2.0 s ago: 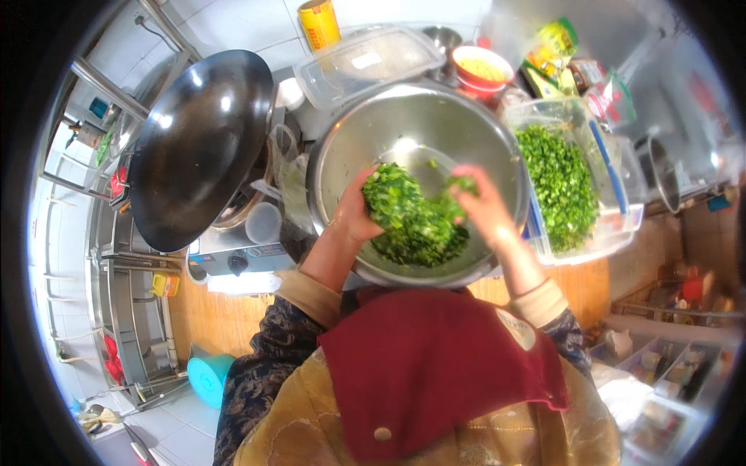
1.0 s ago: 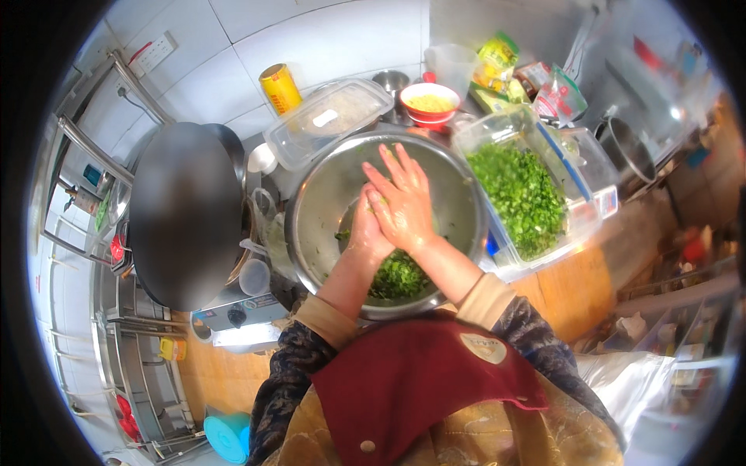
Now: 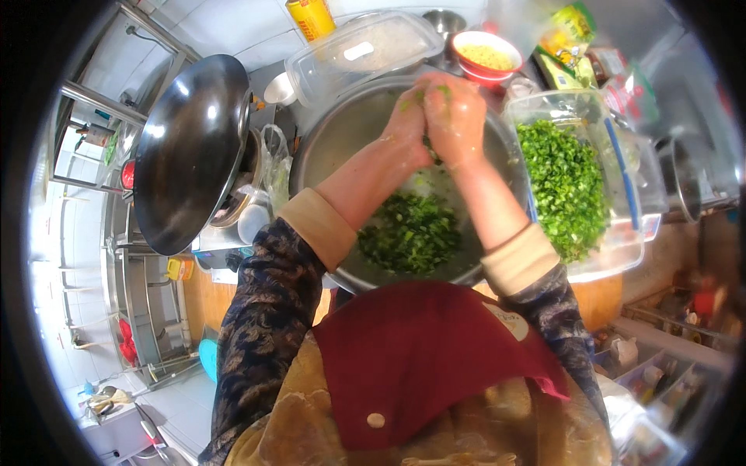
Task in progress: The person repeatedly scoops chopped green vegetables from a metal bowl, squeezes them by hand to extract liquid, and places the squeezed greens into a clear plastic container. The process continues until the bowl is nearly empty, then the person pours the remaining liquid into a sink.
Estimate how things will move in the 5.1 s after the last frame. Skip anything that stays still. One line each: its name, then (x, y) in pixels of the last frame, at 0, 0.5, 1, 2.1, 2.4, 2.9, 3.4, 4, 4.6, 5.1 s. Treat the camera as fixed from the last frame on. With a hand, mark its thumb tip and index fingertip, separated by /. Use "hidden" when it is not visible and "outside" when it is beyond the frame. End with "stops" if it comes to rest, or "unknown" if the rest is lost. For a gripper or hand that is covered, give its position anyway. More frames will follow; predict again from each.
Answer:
handful of chopped greens: (429, 107) (413, 125) (462, 122) (395, 125) (394, 134) (409, 128) (403, 119) (416, 131) (600, 179) hidden
left hand: (436, 79)/(454, 84) (400, 97)/(420, 104) (435, 100)/(441, 84) (387, 95)/(418, 84) (364, 111)/(385, 99) (398, 100)/(418, 95) (395, 92)/(416, 88) (422, 103)/(445, 106) (609, 178)/(602, 169) (578, 167)/(585, 156)
right hand: (428, 89)/(422, 84) (467, 112)/(428, 124) (483, 108)/(462, 99) (377, 134)/(385, 86) (364, 146)/(378, 104) (402, 113)/(396, 104) (404, 103)/(395, 98) (414, 112)/(427, 98) (606, 186)/(615, 179) (608, 207)/(614, 193)

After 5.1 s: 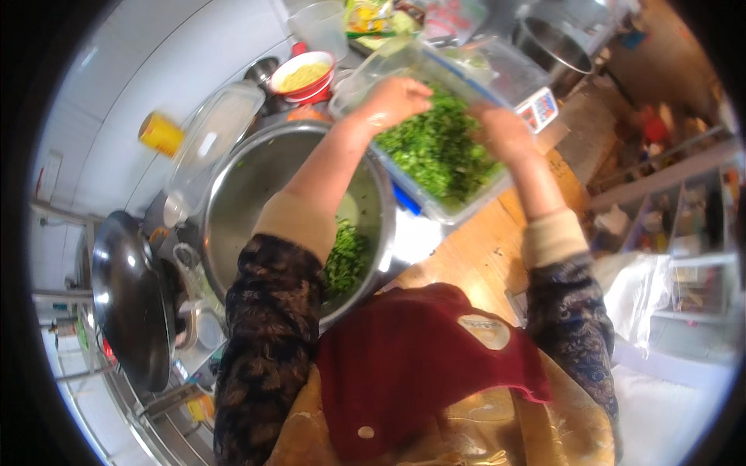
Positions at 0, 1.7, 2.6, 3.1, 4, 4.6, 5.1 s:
handful of chopped greens: hidden (268, 230) (253, 179) (255, 158) (308, 135) (440, 108) hidden
left hand: (419, 111)/(422, 96) (244, 222)/(250, 206) (244, 149)/(260, 138) (246, 130)/(257, 123) (294, 102)/(315, 99) (430, 111)/(429, 89) (312, 152)/(319, 152)
right hand: (471, 121)/(470, 105) (272, 185)/(265, 186) (238, 163)/(236, 164) (238, 133)/(246, 145) (297, 120)/(305, 106) (461, 140)/(455, 116) (446, 113)/(436, 102)

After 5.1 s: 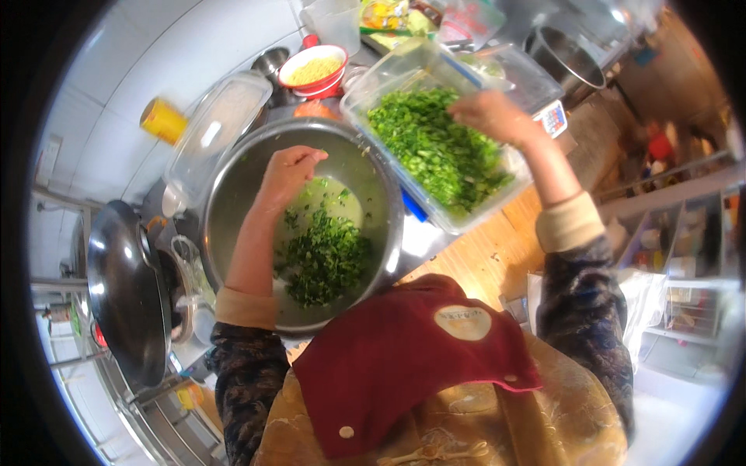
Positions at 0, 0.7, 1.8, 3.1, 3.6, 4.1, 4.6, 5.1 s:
handful of chopped greens: hidden hidden hidden (267, 206) (270, 213) (273, 221) (255, 226) (255, 224)
left hand: (321, 151)/(328, 151) (255, 267)/(251, 258) (310, 274)/(315, 236) (235, 195)/(248, 184) (253, 172)/(260, 151) (249, 190)/(275, 186) (234, 209)/(258, 205) (237, 208)/(257, 202)
right hand: (460, 120)/(451, 108) (316, 172)/(312, 163) (361, 228)/(336, 212) (270, 160)/(257, 173) (269, 170)/(257, 170) (261, 199)/(255, 206) (245, 219)/(243, 222) (249, 218)/(248, 217)

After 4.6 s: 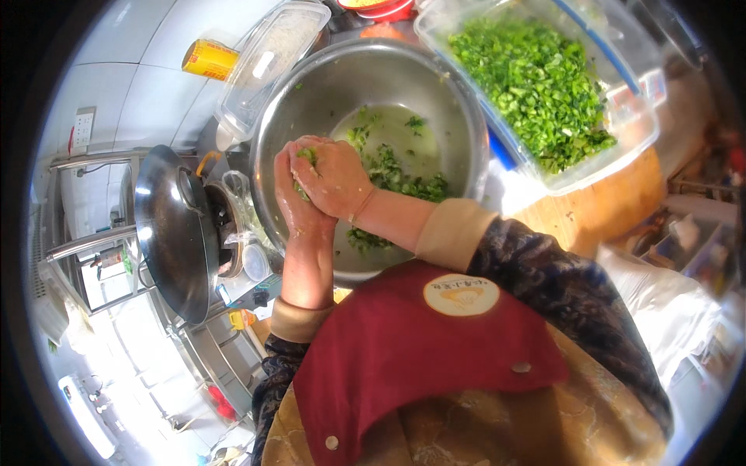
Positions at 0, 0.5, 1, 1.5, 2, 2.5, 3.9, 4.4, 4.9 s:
handful of chopped greens: (307, 167) (307, 164) (309, 165) (365, 113) hidden hidden hidden hidden hidden
handful of chopped greens: hidden hidden hidden hidden hidden hidden (410, 204) (391, 192) (337, 173)
left hand: (282, 149)/(310, 142) (286, 146)/(310, 139) (288, 149)/(310, 140) (341, 76)/(372, 70) (400, 107)/(409, 97) (362, 182)/(361, 173) (395, 238)/(391, 195) (389, 199)/(394, 186) (305, 161)/(322, 145)
right hand: (293, 160)/(293, 162) (298, 158)/(299, 156) (297, 159)/(303, 164) (345, 66)/(347, 89) (556, 44)/(565, 25) (505, 184)/(499, 177) (442, 216)/(428, 184) (401, 203)/(391, 175) (377, 178)/(366, 156)

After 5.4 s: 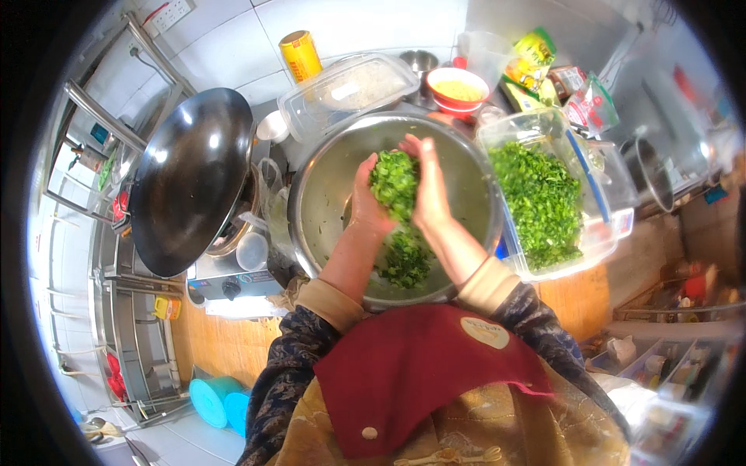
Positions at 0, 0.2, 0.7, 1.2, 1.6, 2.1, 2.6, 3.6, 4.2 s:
handful of chopped greens: (395, 182) (395, 167) (368, 191) (377, 183) (388, 175) (398, 178) (381, 182) (328, 216) (335, 216)
left hand: (371, 155)/(394, 151) (374, 150)/(392, 145) (351, 170)/(376, 162) (358, 178)/(378, 172) (367, 174)/(386, 170) (386, 157)/(392, 158) (368, 149)/(390, 145) (302, 210)/(325, 197) (310, 208)/(333, 198)
right hand: (421, 145)/(404, 140) (376, 176)/(389, 139) (364, 195)/(361, 179) (372, 186)/(371, 177) (377, 182)/(376, 171) (426, 154)/(393, 164) (391, 160)/(389, 150) (335, 218)/(341, 202) (345, 212)/(349, 200)

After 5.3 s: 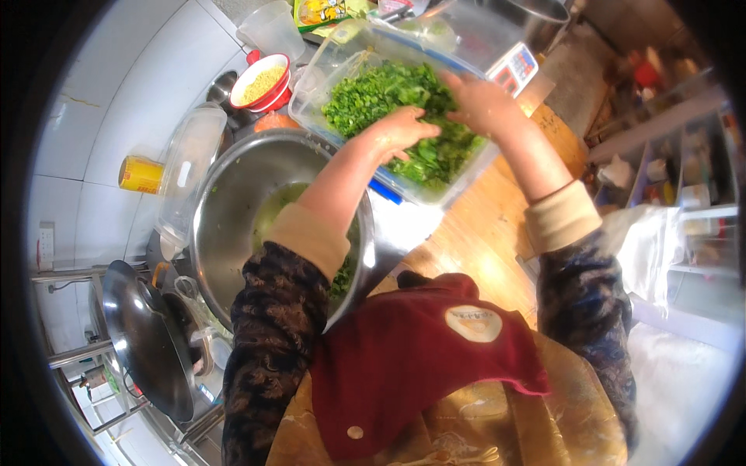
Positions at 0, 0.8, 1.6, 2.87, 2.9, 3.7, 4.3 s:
handful of chopped greens: hidden (330, 261) (343, 271) (237, 240) (238, 235) (228, 232) (236, 222)
left hand: (431, 123)/(418, 116) (278, 259)/(266, 238) (328, 306)/(308, 264) (212, 240)/(214, 229) (213, 238)/(216, 226) (217, 225)/(226, 212) (223, 221)/(226, 206)
right hand: (449, 106)/(455, 89) (297, 214)/(278, 205) (367, 240)/(338, 228) (245, 204)/(245, 235) (243, 198)/(242, 226) (205, 248)/(208, 237) (213, 231)/(217, 233)

